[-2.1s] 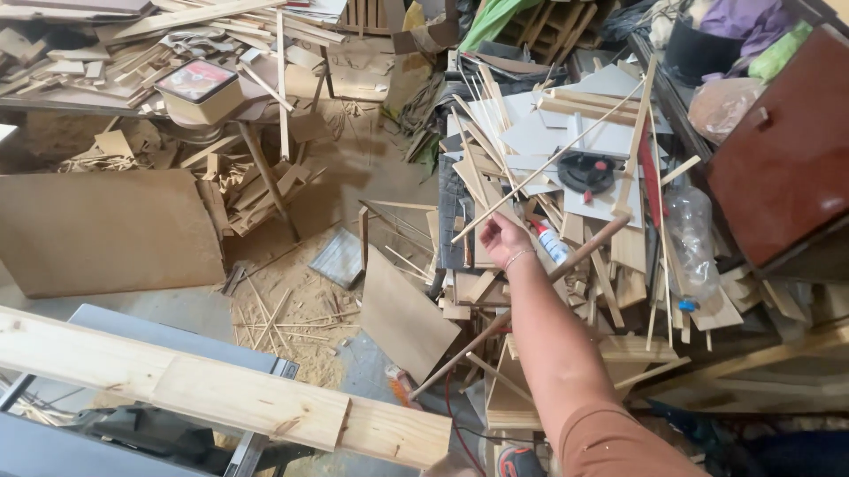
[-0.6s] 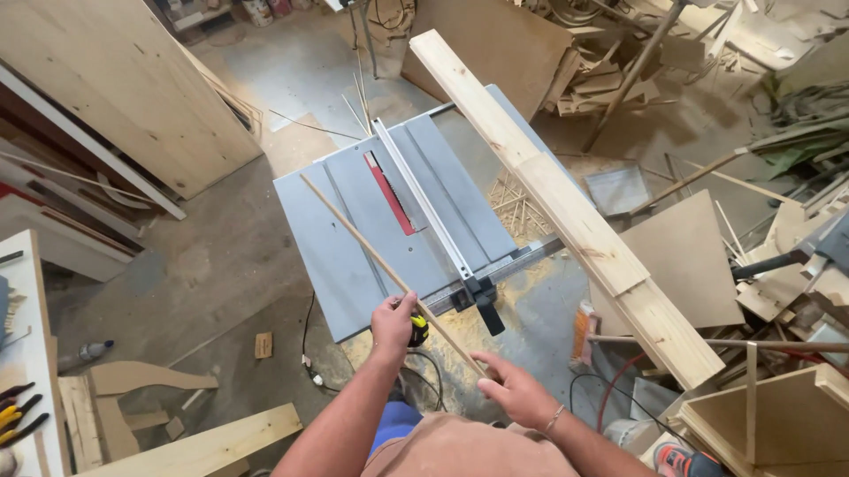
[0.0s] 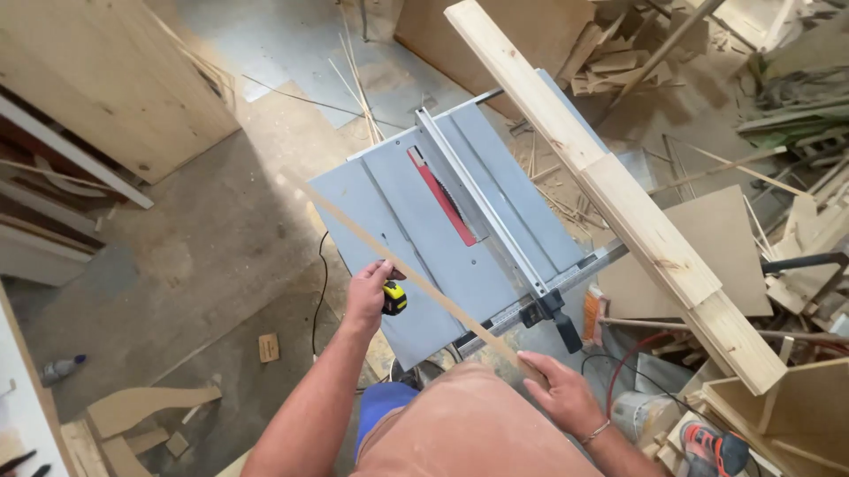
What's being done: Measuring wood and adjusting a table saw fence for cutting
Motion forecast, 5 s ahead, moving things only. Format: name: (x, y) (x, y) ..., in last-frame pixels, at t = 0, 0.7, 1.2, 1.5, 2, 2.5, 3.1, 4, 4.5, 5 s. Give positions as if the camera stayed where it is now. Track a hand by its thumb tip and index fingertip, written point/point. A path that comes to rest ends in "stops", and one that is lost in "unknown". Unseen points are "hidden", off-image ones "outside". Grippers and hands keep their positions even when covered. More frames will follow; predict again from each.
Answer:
thin wooden strip: (409, 272) (451, 192) (470, 217) (465, 221) (465, 216) (464, 213) (467, 201) (467, 201) (453, 198) (466, 173)
yellow and black tape measure: (393, 298) (395, 319) hidden hidden hidden hidden (471, 322) (397, 368) (414, 372) (472, 297)
left hand: (389, 263)/(398, 276) (407, 282)/(406, 286) (451, 224)/(461, 210) (446, 213)/(457, 208) (441, 205)/(449, 201) (443, 211)/(453, 204) (490, 282)/(482, 261) (405, 340)/(405, 344) (396, 338)/(406, 351) (457, 259)/(472, 263)
right hand: (530, 383)/(522, 355) (508, 292)/(506, 272) (513, 336)/(521, 334) (520, 348)/(530, 342) (510, 329)/(521, 323) (510, 328)/(525, 318) (483, 316)/(475, 305) (533, 285)/(535, 292) (505, 291)/(498, 283) (517, 246)/(514, 231)

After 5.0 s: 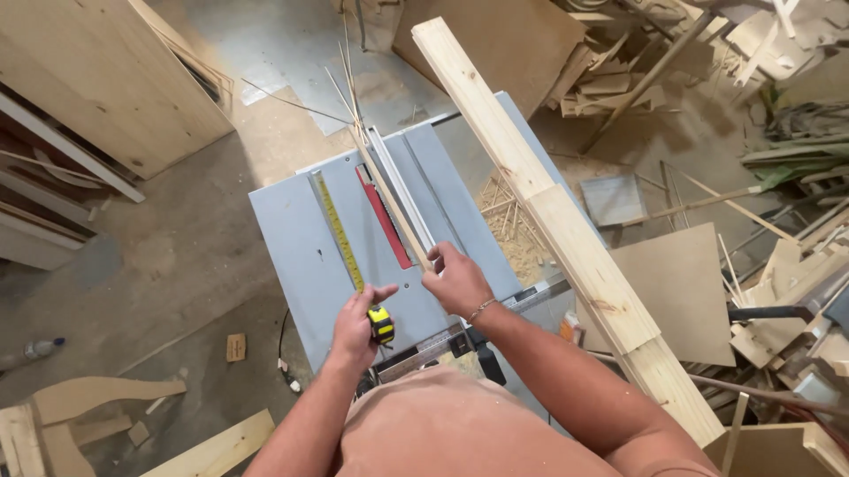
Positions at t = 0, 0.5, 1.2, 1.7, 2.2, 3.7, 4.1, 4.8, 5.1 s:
thin wooden strip: (390, 199) (383, 197) (383, 188) (384, 198) (379, 210) (384, 194) (386, 200) (395, 222) (398, 227)
yellow and black tape measure: (381, 326) (391, 281) (387, 285) (400, 280) (401, 297) (408, 293) (414, 300) (429, 341) (429, 341)
left hand: (369, 286)/(386, 291) (377, 236)/(391, 232) (364, 240)/(381, 232) (378, 231)/(387, 212) (382, 245)/(381, 227) (381, 249)/(389, 231) (383, 257)/(392, 239) (404, 300)/(415, 275) (407, 302)/(418, 277)
right hand: (427, 278)/(430, 262) (405, 302)/(409, 267) (416, 235)/(412, 230) (410, 239)/(400, 233) (383, 270)/(394, 246) (412, 251)/(417, 247) (416, 257)/(421, 250) (440, 297)/(450, 297) (443, 301)/(452, 299)

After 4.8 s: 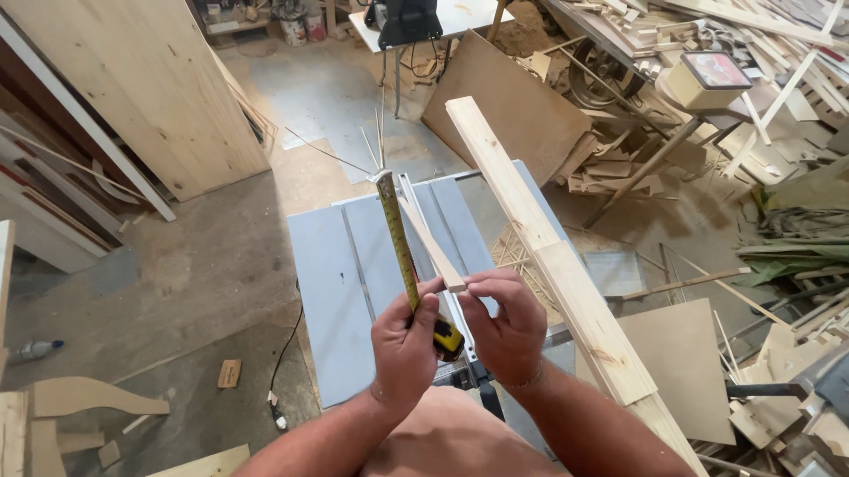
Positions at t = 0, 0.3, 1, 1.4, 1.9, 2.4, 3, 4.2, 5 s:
thin wooden strip: (427, 240) (428, 244) (429, 235) (424, 247) (401, 312) (252, 328) (402, 248) (415, 259) (417, 265)
yellow and black tape measure: (447, 339) (447, 339) (444, 336) (435, 327) (360, 400) (177, 362) (330, 306) hidden hidden
left hand: (430, 299)/(441, 282) (433, 301)/(444, 284) (427, 297)/(439, 283) (419, 281)/(433, 265) (372, 335)/(398, 344) (175, 303)/(198, 304) (338, 271)/(343, 286) (403, 266)/(414, 260) (405, 274)/(419, 258)
right hand: (465, 293)/(474, 292) (468, 296)/(476, 293) (464, 291)/(472, 288) (445, 299)/(445, 290) (425, 382)/(402, 289) (467, 374)/(453, 370) (451, 351)/(457, 332) (433, 348)/(440, 340) (427, 393)/(428, 391)

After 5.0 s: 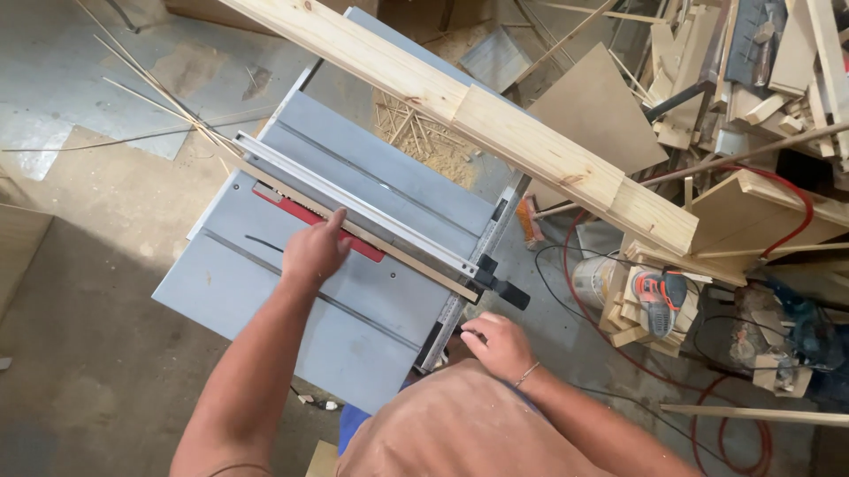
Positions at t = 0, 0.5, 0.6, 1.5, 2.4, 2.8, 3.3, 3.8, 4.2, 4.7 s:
yellow and black tape measure: hidden hidden (432, 398) (376, 410) (353, 387) stops
silver table saw fence with black handle: (357, 204) (357, 204) (357, 204) (363, 204) (375, 209) (379, 212) (379, 213) (378, 212) (378, 211) (369, 205)
left hand: (349, 246)/(346, 216) (454, 379)/(419, 314) (448, 380)/(424, 338) (372, 379)/(376, 387) (348, 352)/(354, 361) stops
right hand: (464, 334)/(462, 330) (434, 367)/(429, 367) (443, 353)/(442, 353) (490, 278)/(485, 257) (455, 273)/(450, 246) (451, 267)/(441, 239) stops

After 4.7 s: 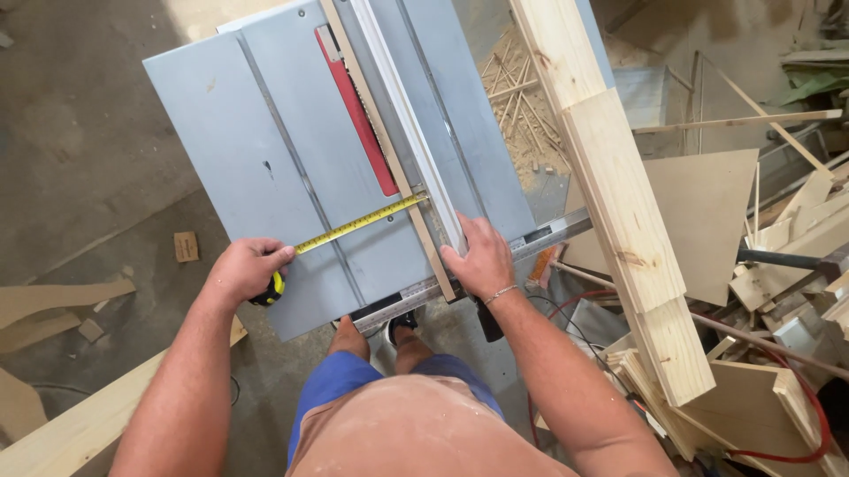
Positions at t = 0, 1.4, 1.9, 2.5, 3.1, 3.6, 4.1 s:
yellow and black tape measure: (269, 288) (188, 128) (183, 118) (183, 118) (183, 118) (183, 119) (196, 153)
silver table saw fence with black handle: (414, 135) (405, 122) stops
left hand: (290, 256)/(288, 269) (212, 92)/(212, 107) (209, 80)/(207, 101) (209, 79)/(208, 101) (209, 79)/(209, 101) (209, 80)/(209, 100) (222, 114)/(220, 135)

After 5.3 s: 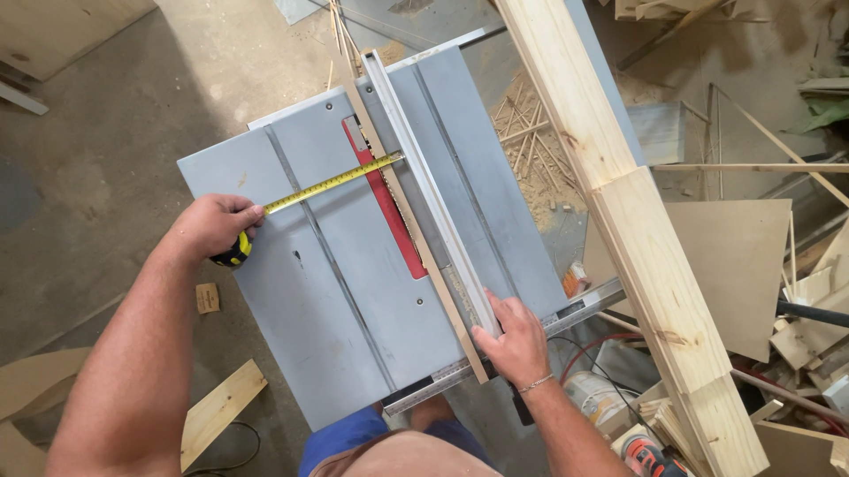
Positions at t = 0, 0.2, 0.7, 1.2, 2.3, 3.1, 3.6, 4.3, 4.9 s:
yellow and black tape measure: (233, 249) (233, 249) (233, 250) (234, 250) (233, 249) (289, 366) (289, 362) (286, 358) (240, 318)
silver table saw fence with black handle: (431, 197) (430, 198) (430, 198) (431, 198) (432, 197) (440, 204) (441, 210) (442, 212) (439, 202)
left hand: (260, 213)/(259, 227) (260, 214)/(258, 227) (259, 214)/(258, 227) (259, 213)/(258, 227) (260, 212)/(259, 225) (315, 328)/(314, 340) (317, 323)/(317, 336) (317, 322)/(315, 334) (265, 275)/(265, 291)

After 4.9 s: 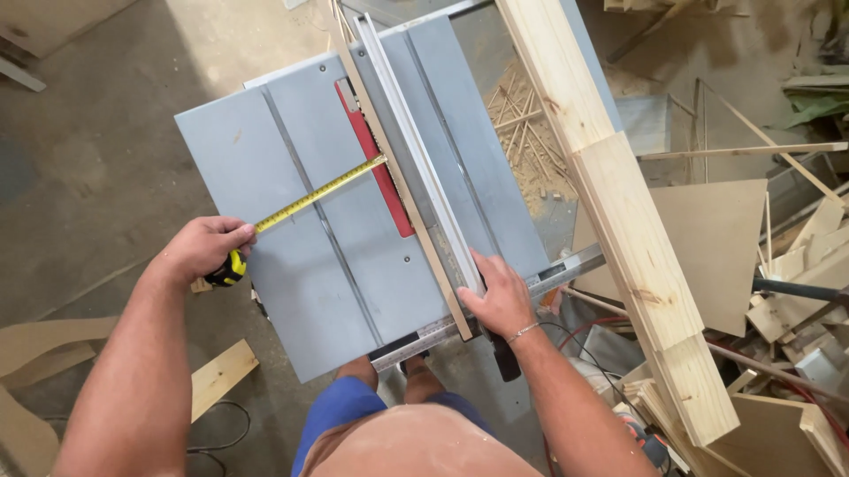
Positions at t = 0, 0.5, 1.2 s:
yellow and black tape measure: (227, 269) (222, 211) (229, 208)
left hand: (252, 228)/(252, 245) (249, 176)/(249, 190) (256, 171)/(252, 191)

